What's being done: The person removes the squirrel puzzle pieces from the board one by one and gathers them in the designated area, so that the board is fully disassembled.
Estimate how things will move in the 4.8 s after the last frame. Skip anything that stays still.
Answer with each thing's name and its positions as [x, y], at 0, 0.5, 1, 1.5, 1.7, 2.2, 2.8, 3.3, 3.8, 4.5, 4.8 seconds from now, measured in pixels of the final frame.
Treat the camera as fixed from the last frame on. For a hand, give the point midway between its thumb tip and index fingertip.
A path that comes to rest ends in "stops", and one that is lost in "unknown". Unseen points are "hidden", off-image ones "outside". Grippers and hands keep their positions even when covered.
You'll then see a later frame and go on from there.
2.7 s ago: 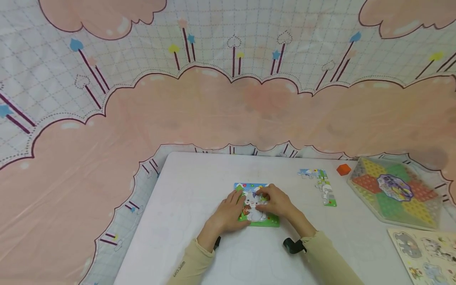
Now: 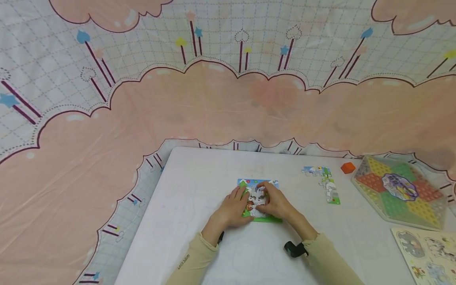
squirrel face puzzle piece: [259, 197] [259, 197] [259, 197] [264, 194] [267, 192] [270, 190] [279, 184] [303, 185] [311, 183] stops
right hand: [251, 197] [251, 198] [252, 198] [261, 194] [263, 192] [265, 192] [278, 190] [299, 190] [308, 189] [312, 188] [312, 188]

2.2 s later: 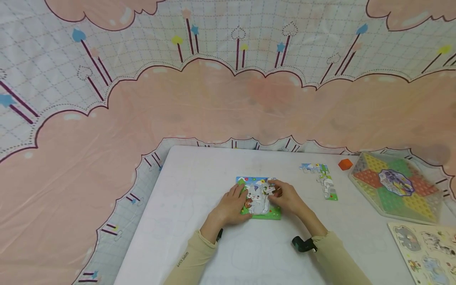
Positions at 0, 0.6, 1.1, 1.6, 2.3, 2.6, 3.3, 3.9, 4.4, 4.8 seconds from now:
squirrel face puzzle piece: [268, 188] [277, 182] [301, 182] [309, 180] [311, 178] stops
right hand: [263, 190] [276, 188] [297, 187] [306, 186] stops

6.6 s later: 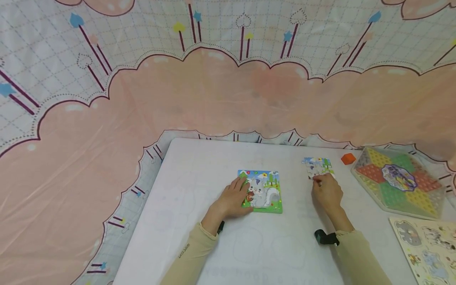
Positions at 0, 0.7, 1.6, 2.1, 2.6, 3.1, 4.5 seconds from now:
gray squirrel body puzzle piece: [260, 202] [260, 202] [260, 202] [260, 202] [260, 202] [260, 202] [277, 193]
right hand: [310, 180] [310, 180] [309, 181] [310, 180] [292, 179] [258, 201] [279, 189]

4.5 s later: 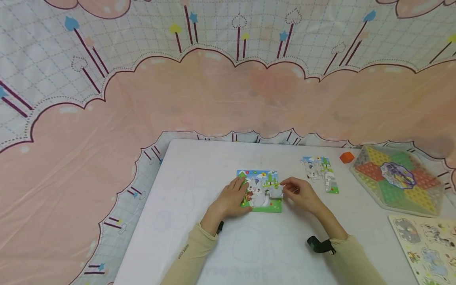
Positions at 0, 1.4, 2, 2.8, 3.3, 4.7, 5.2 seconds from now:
gray squirrel body puzzle piece: [276, 192] [314, 186] stops
right hand: [277, 188] [315, 182] [316, 182] [315, 185] [310, 187] stops

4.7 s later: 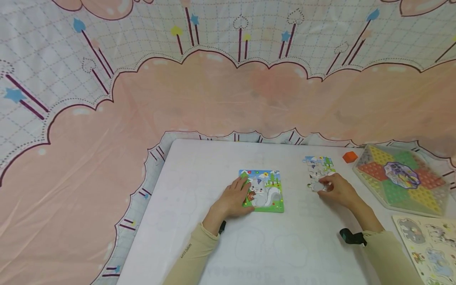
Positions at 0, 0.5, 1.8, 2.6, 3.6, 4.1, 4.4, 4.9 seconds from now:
green tree corner puzzle piece: [247, 177] [247, 177] [247, 177] [247, 177] [249, 175] [280, 162] [292, 161] [297, 162]
right hand: [313, 189] [313, 188] [262, 181] [247, 185] [253, 177] [281, 164] [292, 164] [295, 166]

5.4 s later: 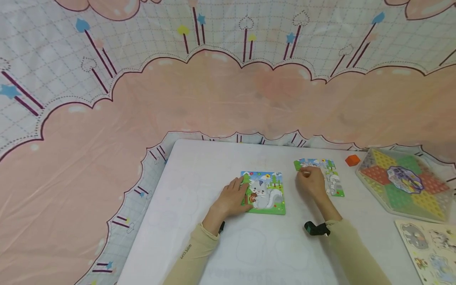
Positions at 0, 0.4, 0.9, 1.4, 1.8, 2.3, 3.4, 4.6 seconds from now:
right hand: [296, 172] [294, 175] [292, 176] [291, 174] [291, 173] [291, 173] [262, 183] [249, 191]

